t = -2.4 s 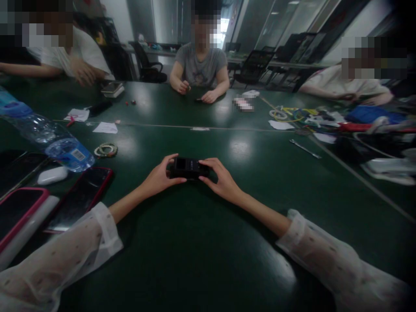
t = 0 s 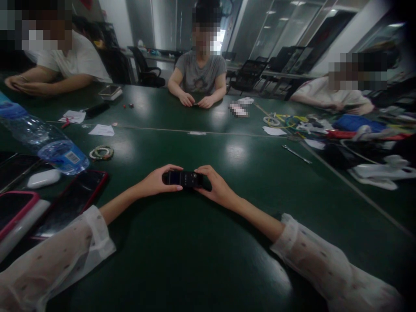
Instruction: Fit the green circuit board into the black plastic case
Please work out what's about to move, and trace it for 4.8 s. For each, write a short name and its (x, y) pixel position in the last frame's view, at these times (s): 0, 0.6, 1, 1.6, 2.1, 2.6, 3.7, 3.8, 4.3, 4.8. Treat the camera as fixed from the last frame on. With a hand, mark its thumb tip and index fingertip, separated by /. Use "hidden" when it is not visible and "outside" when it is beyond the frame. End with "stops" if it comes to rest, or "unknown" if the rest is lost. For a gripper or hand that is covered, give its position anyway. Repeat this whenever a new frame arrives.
black plastic case cover: (185, 179) (184, 179) (184, 179) (183, 178) (184, 177) (185, 174) (202, 163) stops
right hand: (197, 189)/(194, 172) (198, 189)/(190, 178) (198, 189)/(190, 178) (198, 188)/(188, 178) (197, 187)/(189, 176) (198, 184)/(192, 171) (208, 171)/(208, 157) stops

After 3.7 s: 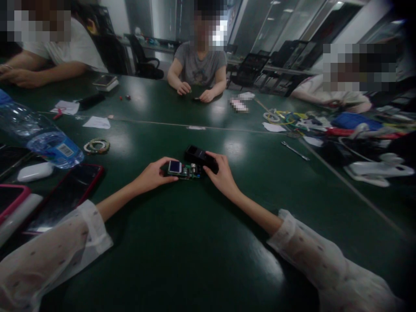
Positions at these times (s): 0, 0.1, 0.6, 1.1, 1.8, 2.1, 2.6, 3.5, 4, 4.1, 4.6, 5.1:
black plastic case cover: (201, 158) (201, 158) (200, 159) (201, 158) (187, 165) (185, 169) (184, 172) (183, 175) stops
left hand: (177, 180)/(178, 164) (177, 180)/(178, 163) (177, 181)/(179, 163) (177, 181)/(178, 164) (177, 181)/(176, 162) (178, 181)/(177, 158) (179, 182)/(179, 157) (171, 162)/(179, 162) (171, 162)/(177, 163) (170, 161)/(177, 163) (171, 162)/(178, 166) (176, 166)/(181, 166)
right hand: (207, 167)/(208, 152) (206, 167)/(208, 151) (207, 168)/(208, 151) (207, 166)/(209, 151) (198, 178)/(196, 159) (196, 180)/(192, 162) (195, 183)/(193, 164) (196, 186)/(188, 175) (196, 184)/(187, 174) (196, 184)/(187, 173) (195, 185)/(187, 174) (195, 187)/(186, 177)

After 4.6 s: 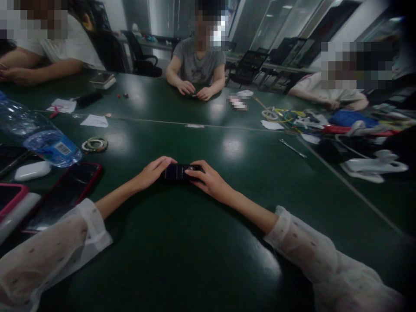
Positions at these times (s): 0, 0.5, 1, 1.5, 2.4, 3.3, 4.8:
black plastic case cover: (181, 172) (180, 174) (180, 174) (181, 174) (181, 174) (180, 168) (201, 150)
left hand: (170, 160)/(176, 163) (175, 164)/(180, 163) (173, 165)/(179, 164) (174, 165)/(179, 165) (173, 163)/(179, 166) (177, 179)/(177, 159) (175, 176)/(176, 161)
right hand: (194, 182)/(186, 171) (194, 184)/(184, 175) (193, 185)/(184, 174) (190, 178)/(190, 157) (185, 177)/(184, 161) (186, 172)/(187, 160) (201, 158)/(209, 146)

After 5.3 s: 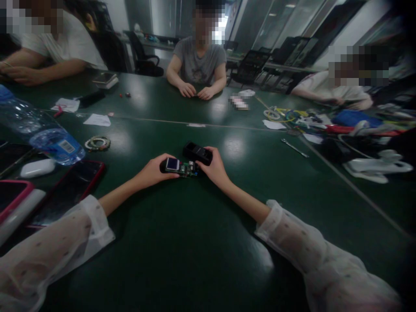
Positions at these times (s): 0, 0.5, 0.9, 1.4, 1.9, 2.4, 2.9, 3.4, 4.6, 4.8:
black plastic case cover: (198, 153) (198, 153) (198, 154) (200, 148) (185, 163) (185, 163) (181, 170) stops
left hand: (177, 176)/(176, 162) (177, 177)/(178, 162) (177, 176)/(177, 162) (176, 175)/(176, 154) (176, 175)/(174, 155) (177, 175)/(175, 153) (178, 180)/(178, 153) (179, 180)/(179, 158) stops
right hand: (199, 162)/(204, 149) (199, 162)/(205, 148) (198, 162)/(204, 149) (201, 157)/(208, 145) (189, 173)/(190, 155) (187, 175)/(190, 157) (186, 180)/(186, 165) (187, 173)/(186, 163) stops

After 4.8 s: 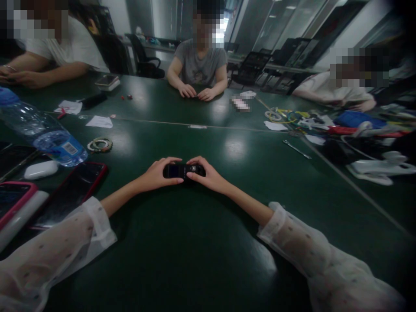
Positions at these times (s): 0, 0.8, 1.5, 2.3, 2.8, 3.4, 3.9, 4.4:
black plastic case cover: (184, 172) (184, 167) (192, 158) (201, 155) (200, 155) (206, 147) (190, 159) (183, 169)
left hand: (181, 181)/(182, 161) (179, 176)/(178, 157) (178, 174)/(177, 155) (178, 174)/(179, 157) (178, 174)/(178, 157) (177, 174)/(178, 156) (178, 174)/(177, 157) (179, 180)/(178, 151)
right hand: (189, 175)/(188, 164) (190, 177)/(189, 159) (194, 168)/(200, 154) (201, 162)/(209, 150) (202, 164)/(208, 149) (204, 158)/(215, 147) (193, 170)/(198, 153) (189, 178)/(189, 162)

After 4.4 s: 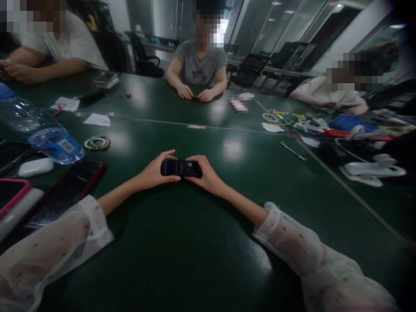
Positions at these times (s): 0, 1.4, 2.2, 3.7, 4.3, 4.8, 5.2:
black plastic case cover: (181, 168) (182, 170) (184, 164) (204, 152) stops
left hand: (177, 179)/(176, 151) (176, 181)/(177, 151) (177, 176)/(174, 152) (175, 170)/(171, 153) stops
right hand: (187, 178)/(187, 162) (189, 170)/(187, 162) (187, 174)/(190, 156) (204, 159)/(212, 149) stops

